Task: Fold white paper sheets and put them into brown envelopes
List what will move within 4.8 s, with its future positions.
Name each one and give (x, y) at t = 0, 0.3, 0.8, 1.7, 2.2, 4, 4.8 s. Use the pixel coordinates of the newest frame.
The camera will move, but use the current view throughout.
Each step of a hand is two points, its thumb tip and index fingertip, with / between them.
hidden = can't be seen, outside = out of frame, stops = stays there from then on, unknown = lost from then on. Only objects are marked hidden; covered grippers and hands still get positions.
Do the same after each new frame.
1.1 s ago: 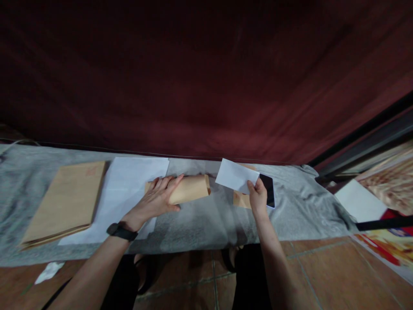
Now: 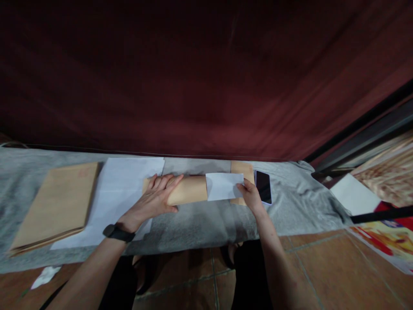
brown paper envelope: (176, 190) (177, 189) (178, 189) (189, 193) stops
left hand: (176, 205)/(181, 177) (177, 206)/(179, 174) (178, 203)/(180, 173) (190, 210)/(194, 180) (192, 215)/(198, 183) (193, 210)/(200, 181) (202, 213)/(206, 190)
right hand: (237, 185)/(235, 183) (239, 183)/(236, 182) (236, 187)/(233, 187) (225, 191)/(226, 195) (218, 194)/(216, 195) unknown

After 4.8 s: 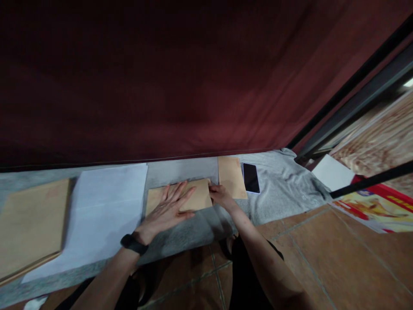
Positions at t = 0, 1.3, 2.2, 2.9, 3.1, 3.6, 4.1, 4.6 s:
left hand: (192, 214)/(194, 190) (198, 211)/(201, 194) (200, 210)/(206, 197) (201, 211)/(206, 198) (201, 211)/(207, 198) (203, 211)/(207, 196) (205, 210)/(204, 190) (197, 215)/(194, 186)

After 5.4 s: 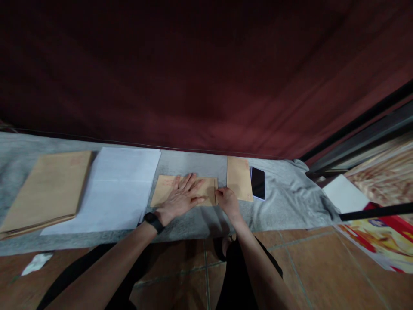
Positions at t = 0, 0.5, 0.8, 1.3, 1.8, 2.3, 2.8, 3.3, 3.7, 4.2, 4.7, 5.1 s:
left hand: (202, 199)/(203, 182) (202, 196)/(201, 181) (196, 196)/(199, 182) (192, 194)/(195, 181) (188, 192)/(184, 177) (185, 191)/(182, 176) (182, 191)/(185, 178) (193, 199)/(194, 186) (186, 198)/(185, 183) (197, 197)/(201, 185) (199, 198)/(201, 184) (195, 199)/(201, 184)
right hand: (218, 192)/(215, 196) (216, 190)/(212, 190) (196, 194)/(197, 182) (197, 194)/(201, 182) (198, 193)/(206, 180) (196, 191)/(200, 179) (194, 190)/(199, 178) (197, 190)/(204, 178) (199, 192)/(208, 180) (202, 193)/(208, 180) (205, 195)/(210, 182) (191, 197)/(195, 182)

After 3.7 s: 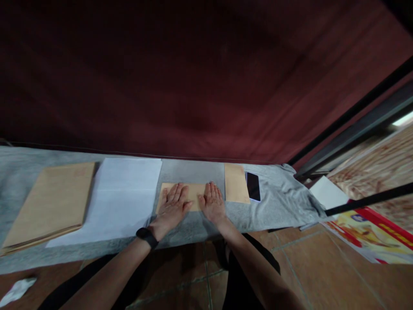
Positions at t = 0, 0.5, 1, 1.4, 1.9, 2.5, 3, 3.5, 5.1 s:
left hand: (189, 203)/(187, 189) (200, 202)/(202, 190) (202, 203)/(203, 190) (197, 204)/(202, 189) (190, 198)/(190, 186) (190, 200)/(186, 185) (191, 202)/(192, 189) (192, 203)/(192, 189) (204, 203)/(204, 188)
right hand: (201, 197)/(209, 185) (203, 198)/(209, 186) (207, 199)/(210, 187) (195, 202)/(197, 187) (199, 200)/(203, 188) (203, 199)/(210, 186) (207, 196)/(210, 185) (209, 191)/(208, 183) unknown

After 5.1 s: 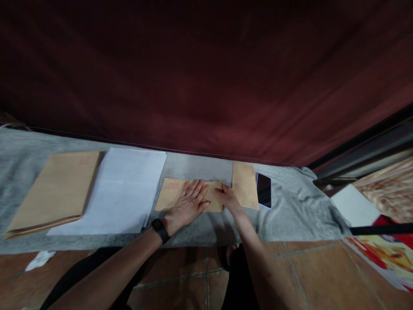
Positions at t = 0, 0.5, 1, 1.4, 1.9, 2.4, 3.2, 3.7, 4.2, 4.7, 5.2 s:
left hand: (207, 203)/(208, 188) (206, 201)/(206, 186) (205, 200)/(203, 184) (203, 197)/(201, 182) (203, 197)/(201, 182) (204, 198)/(201, 183) stops

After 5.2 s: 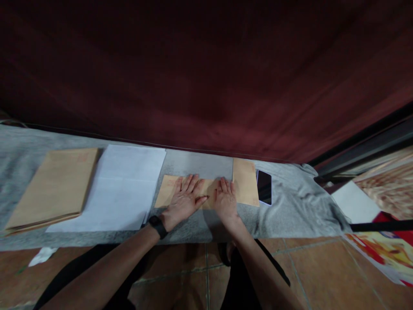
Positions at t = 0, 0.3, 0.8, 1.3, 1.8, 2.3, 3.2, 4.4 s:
right hand: (215, 192)/(215, 181) (208, 191)/(207, 180) (207, 192)/(211, 181) (210, 193)/(214, 181) (210, 193)/(215, 181) (213, 195)/(218, 182) (223, 194)/(220, 199) unknown

